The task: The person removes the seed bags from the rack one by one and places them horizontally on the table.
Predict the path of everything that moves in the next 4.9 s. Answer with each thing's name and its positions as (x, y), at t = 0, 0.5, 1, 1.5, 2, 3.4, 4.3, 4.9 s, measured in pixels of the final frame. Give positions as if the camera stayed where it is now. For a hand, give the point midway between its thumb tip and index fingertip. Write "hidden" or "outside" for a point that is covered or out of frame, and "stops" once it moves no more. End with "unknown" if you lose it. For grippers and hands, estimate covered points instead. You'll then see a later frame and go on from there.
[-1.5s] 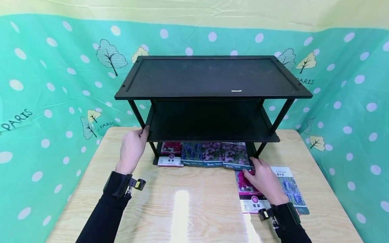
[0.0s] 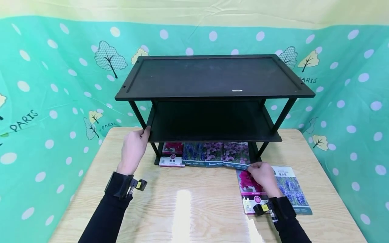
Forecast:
pink-purple flower seed packet: (236, 153) (238, 153) (237, 153) (238, 157) (232, 170) (230, 189) (224, 188) (225, 187)
right hand: (252, 169) (254, 168) (255, 165) (257, 171) (253, 187) (249, 210) (242, 208) (242, 208)

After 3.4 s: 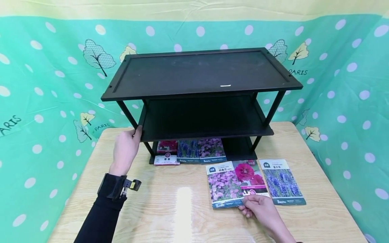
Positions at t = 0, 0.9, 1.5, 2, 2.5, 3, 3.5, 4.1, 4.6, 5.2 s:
right hand: (244, 205) (237, 203) (237, 203) (238, 203) (239, 201) (238, 193) (232, 192) (229, 182) (224, 166) (225, 162)

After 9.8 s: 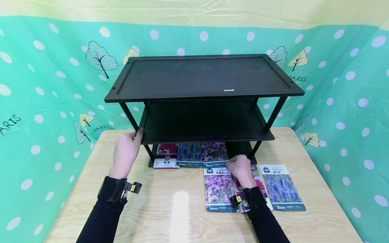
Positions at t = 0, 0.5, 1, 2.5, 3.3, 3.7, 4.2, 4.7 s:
pink-purple flower seed packet: (215, 152) (216, 152) (218, 153) (213, 161) (210, 171) (207, 176) (205, 182) (201, 190)
right hand: (231, 166) (232, 166) (234, 165) (230, 177) (228, 190) (226, 194) (223, 200) (218, 209)

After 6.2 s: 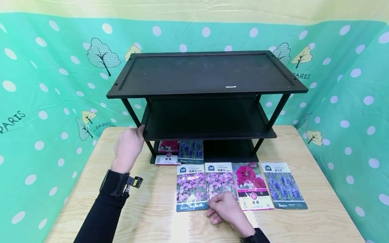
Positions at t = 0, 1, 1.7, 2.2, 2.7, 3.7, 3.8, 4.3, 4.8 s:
right hand: (206, 208) (210, 188) (211, 183) (210, 164) (209, 157) (204, 161) stops

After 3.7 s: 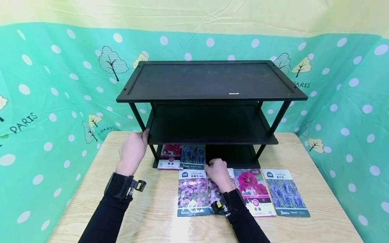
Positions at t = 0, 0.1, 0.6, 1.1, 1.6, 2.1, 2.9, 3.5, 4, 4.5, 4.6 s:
blue lavender seed packet: (193, 154) (193, 154) (193, 154) (193, 154) (196, 154) (199, 153) (200, 153) (193, 160) (187, 166) (177, 180) (177, 182)
right hand: (206, 166) (207, 166) (206, 166) (206, 165) (208, 166) (210, 164) (212, 165) (206, 174) (199, 184) (191, 199) (190, 201)

